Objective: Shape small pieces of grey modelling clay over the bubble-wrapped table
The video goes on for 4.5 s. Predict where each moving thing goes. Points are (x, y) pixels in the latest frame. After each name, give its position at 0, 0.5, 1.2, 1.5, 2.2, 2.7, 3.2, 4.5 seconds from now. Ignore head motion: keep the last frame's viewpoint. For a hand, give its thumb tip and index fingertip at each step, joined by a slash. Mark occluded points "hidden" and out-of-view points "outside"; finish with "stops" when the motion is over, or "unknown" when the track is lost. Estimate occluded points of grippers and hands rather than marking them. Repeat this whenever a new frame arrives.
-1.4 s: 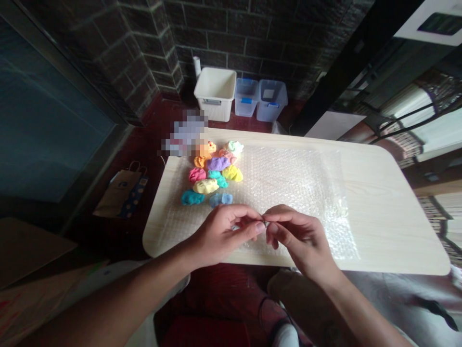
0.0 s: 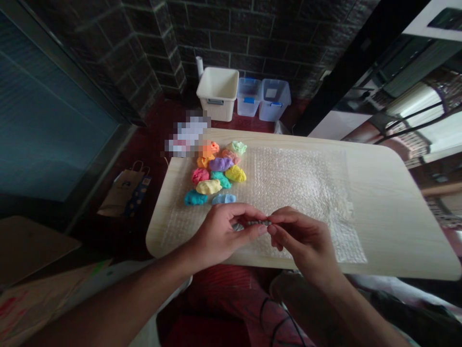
thin ridged grey clay strip: (259, 223) (260, 224) (263, 222) (259, 221) (263, 221) (266, 222) (252, 203) (259, 211)
left hand: (267, 227)/(268, 221) (261, 225)/(264, 226) (264, 226)/(270, 222) (267, 228)/(267, 213) (265, 226)/(267, 217) (267, 230)/(267, 218) (252, 205)/(246, 202) (258, 212)/(254, 209)
right hand: (269, 229)/(269, 222) (269, 232)/(265, 226) (269, 230)/(265, 229) (271, 229)/(268, 229) (271, 229)/(273, 211) (271, 231)/(270, 223) (260, 228)/(256, 220) (274, 217)/(267, 202)

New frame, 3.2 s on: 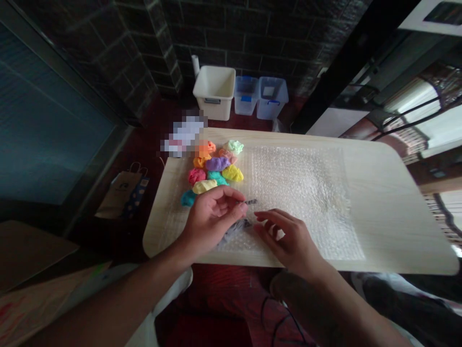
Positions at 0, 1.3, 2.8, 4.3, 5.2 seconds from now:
thin ridged grey clay strip: (249, 202) (256, 210) (264, 206) stops
lump of grey clay: (237, 227) hidden (252, 224) (260, 222) (258, 224)
left hand: (249, 205)/(243, 201) (255, 212)/(251, 209) (257, 230)/(260, 224) (263, 223)/(270, 220) (264, 227)/(268, 228)
right hand: (258, 227)/(253, 219) (271, 216)/(264, 202) (263, 232)/(257, 221) (268, 232)/(260, 223) (268, 234)/(263, 236)

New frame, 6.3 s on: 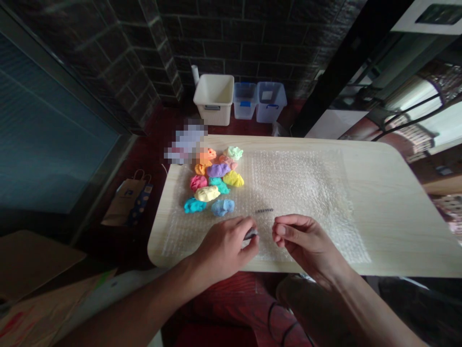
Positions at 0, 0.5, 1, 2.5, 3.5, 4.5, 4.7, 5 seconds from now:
lump of grey clay: (250, 233) (253, 237) (255, 239) (254, 232) (257, 232) (259, 226) (261, 229) (262, 232)
left hand: (254, 237)/(256, 238) (257, 238)/(254, 237) (258, 245)/(259, 236) (255, 239)/(259, 229) (259, 239)/(262, 229) (271, 239)/(264, 221) (270, 241)/(266, 225) (271, 243)/(269, 228)
right hand: (279, 230)/(278, 221) (275, 221)/(276, 227) (286, 215)/(286, 221) (295, 208)/(289, 225) (287, 233)/(290, 220) (273, 231)/(273, 224) (273, 230)/(268, 224) (274, 230)/(271, 235)

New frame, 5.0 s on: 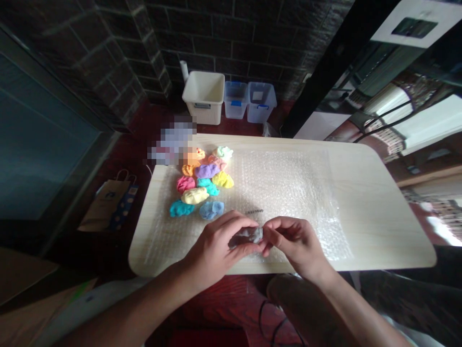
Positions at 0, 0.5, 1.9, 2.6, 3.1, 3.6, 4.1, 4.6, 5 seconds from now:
thin ridged grey clay strip: (254, 211) (254, 211) (257, 213) (258, 227) (254, 224) (252, 229) (252, 235) stops
lump of grey clay: (251, 234) (244, 229) hidden (239, 237) stops
left hand: (261, 245)/(258, 231) (251, 236)/(251, 227) (257, 217)/(261, 213) (254, 225)/(258, 228) (251, 225)/(257, 226) (254, 230)/(257, 231) (256, 237)/(259, 238) stops
right hand: (263, 233)/(260, 238) (280, 218)/(280, 223) (290, 210)/(291, 217) (286, 227)/(286, 215) (297, 228)/(290, 229) (281, 226)/(278, 222) (267, 241)/(262, 234) stops

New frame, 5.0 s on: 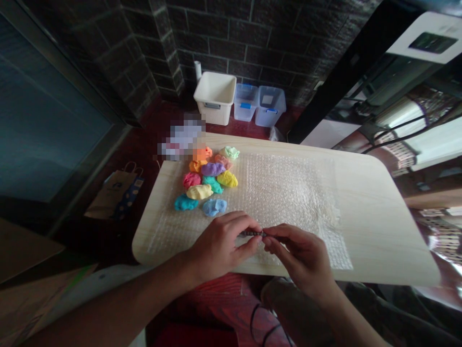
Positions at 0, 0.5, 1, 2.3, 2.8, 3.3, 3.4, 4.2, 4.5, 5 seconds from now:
thin ridged grey clay strip: (253, 233) (252, 233) (261, 225) (253, 233) (261, 235) (259, 238) (259, 237) (258, 233) (256, 233) (254, 240)
left hand: (258, 237)/(261, 236) (257, 237)/(260, 238) (259, 221)/(263, 225) (256, 226)/(265, 233) (265, 235)/(262, 251) (264, 243)/(261, 250) (264, 241)/(260, 250) (265, 236)/(264, 236) (265, 237)/(264, 234) (266, 244)/(263, 244)
right hand: (265, 242)/(261, 236) (266, 241)/(260, 238) (269, 235)/(268, 229) (271, 231)/(263, 221) (266, 242)/(263, 238) (267, 247)/(262, 247) (267, 247)/(262, 246) (268, 244)/(264, 237) (269, 242)/(266, 235) (267, 247)/(263, 244)

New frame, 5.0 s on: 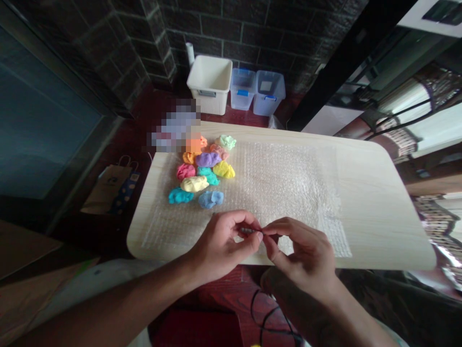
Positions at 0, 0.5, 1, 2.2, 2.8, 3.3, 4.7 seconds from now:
left hand: (264, 235)/(262, 236) (265, 245)/(265, 249) (266, 241)/(263, 244) (272, 245)/(267, 231) (271, 237)/(266, 231) (272, 237)/(271, 234) (269, 246)/(268, 238)
right hand: (266, 239)/(261, 236) (267, 249)/(265, 251) (265, 247)/(263, 239) (276, 232)/(282, 227) (273, 244)/(266, 231) (271, 241)/(265, 230) (273, 251)/(263, 245)

